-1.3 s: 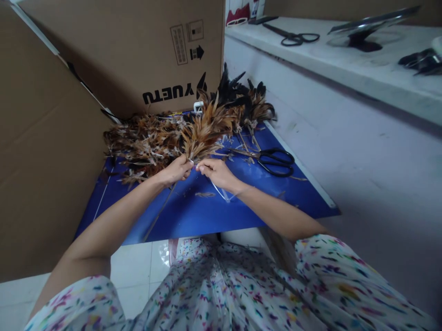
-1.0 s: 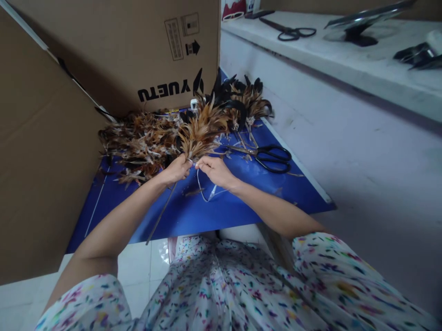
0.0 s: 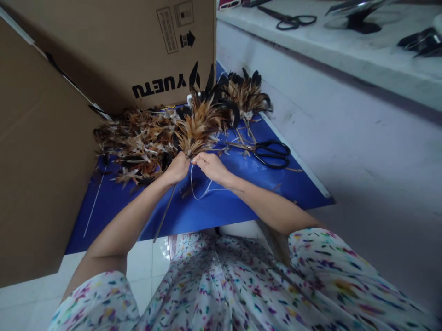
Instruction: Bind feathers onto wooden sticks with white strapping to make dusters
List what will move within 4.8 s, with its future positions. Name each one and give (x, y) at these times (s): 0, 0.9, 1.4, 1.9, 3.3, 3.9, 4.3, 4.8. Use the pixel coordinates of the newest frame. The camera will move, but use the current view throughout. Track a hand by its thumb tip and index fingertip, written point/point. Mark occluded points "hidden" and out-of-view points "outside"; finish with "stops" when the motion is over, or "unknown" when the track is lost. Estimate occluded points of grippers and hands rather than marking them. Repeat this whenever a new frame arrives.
feather duster on wooden stick: (191, 144) (202, 140) (203, 139) (205, 137) (207, 136) (203, 140) (202, 142) (200, 147)
white strapping strip: (198, 197) (202, 190) (204, 190) (207, 186) (209, 183) stops
left hand: (191, 162)/(188, 160) (197, 162)/(198, 160) (193, 156)/(198, 159) (198, 155)/(200, 152) (200, 155)/(195, 148) (198, 157)/(198, 152) (198, 156)/(198, 154) (196, 153)/(195, 157)
right hand: (197, 160)/(194, 166) (198, 157)/(195, 161) (199, 155)/(197, 158) (202, 152)/(199, 157) (201, 150)/(203, 158) (203, 147)/(209, 158) (202, 149)/(209, 159) (199, 155)/(209, 161)

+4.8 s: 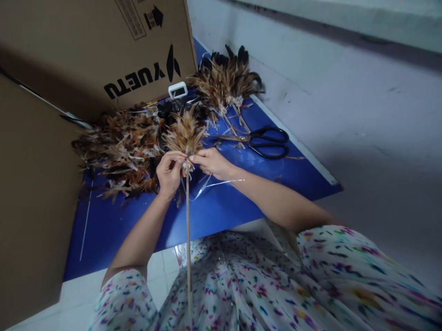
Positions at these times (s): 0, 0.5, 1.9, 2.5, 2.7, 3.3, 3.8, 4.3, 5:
feather duster on wooden stick: (186, 149) (187, 153) (192, 157) (191, 156) (191, 156) (191, 157) (190, 155) stops
left hand: (182, 157)/(183, 161) (189, 164)/(191, 167) (196, 169)/(196, 170) (195, 169)/(196, 170) (196, 170)/(195, 171) (196, 172)/(192, 172) (193, 171)/(193, 173) (192, 173)/(195, 174) (189, 174)/(193, 173)
right hand: (187, 158)/(199, 163) (188, 166)/(203, 167) (203, 168)/(202, 172) (201, 165)/(197, 166) (201, 168)/(198, 171) (200, 169)/(197, 171) (200, 166)/(193, 166) (199, 165)/(193, 164) (197, 164)/(191, 163)

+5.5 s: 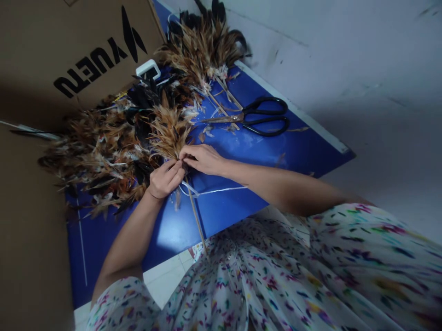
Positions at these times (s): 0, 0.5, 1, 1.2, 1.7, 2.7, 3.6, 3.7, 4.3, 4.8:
left hand: (180, 172)/(185, 172) (180, 174)/(183, 175) (181, 174)/(185, 175) (180, 175)/(184, 176) (179, 175)/(185, 174) (180, 165)/(177, 162) (178, 164)/(178, 162) (177, 164)/(178, 162) (179, 168)/(180, 165) (179, 163)/(177, 158)

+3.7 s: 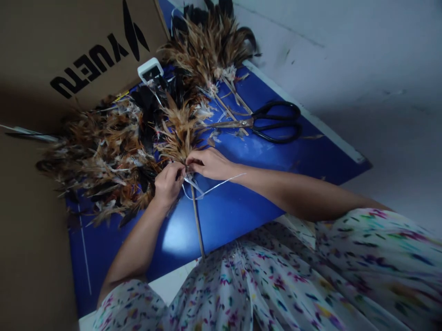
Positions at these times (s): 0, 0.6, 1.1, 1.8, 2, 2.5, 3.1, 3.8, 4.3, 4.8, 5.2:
white strapping strip: (202, 193) (199, 196) (198, 194) (193, 199) (194, 199) (196, 196) (191, 191) (186, 185) (185, 187) (188, 182) (189, 181)
right hand: (192, 165)/(186, 165) (188, 167)/(186, 164) (189, 166)/(186, 164) (189, 164)/(186, 164) (190, 164)/(186, 163) (190, 165)/(187, 164) (193, 163)/(188, 161) (194, 160)/(192, 159) stops

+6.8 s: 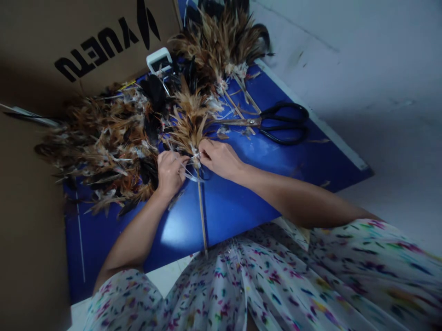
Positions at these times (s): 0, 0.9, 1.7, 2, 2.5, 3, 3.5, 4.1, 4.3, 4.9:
white strapping strip: (192, 177) (193, 178) (195, 175) (195, 176) (188, 184) (187, 180) (208, 173) (206, 172) (208, 168) (213, 165)
right hand: (203, 154)/(200, 155) (203, 152)/(200, 154) (205, 155)/(201, 158) (206, 155)/(201, 158) (206, 156)/(202, 159) (202, 158)/(200, 160) (201, 160)/(198, 162) (197, 163)/(199, 167) (193, 154)/(196, 172) (201, 142)/(201, 150)

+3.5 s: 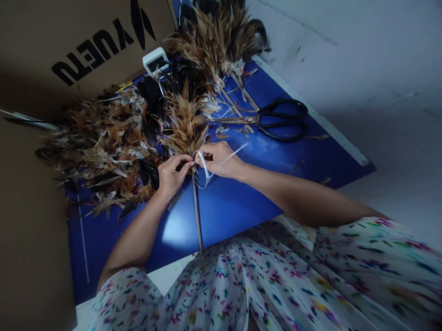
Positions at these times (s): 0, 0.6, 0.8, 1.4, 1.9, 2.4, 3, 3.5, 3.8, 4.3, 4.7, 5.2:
white strapping strip: (207, 173) (205, 172) (206, 168) (211, 164) (213, 173) (210, 183) (206, 181) stops
left hand: (193, 163)/(192, 161) (191, 163)/(195, 161) (191, 164)/(194, 163) (190, 163)/(191, 164) (190, 163)/(190, 163) (190, 163)/(190, 163) (188, 162)/(187, 163) (191, 164)/(180, 162) (191, 165)/(182, 163) (189, 165)/(190, 163) stops
right hand: (199, 160)/(197, 162) (195, 163)/(198, 167) (190, 154)/(195, 172) (199, 142)/(198, 150) (193, 153)/(191, 152) (195, 160)/(189, 160) stops

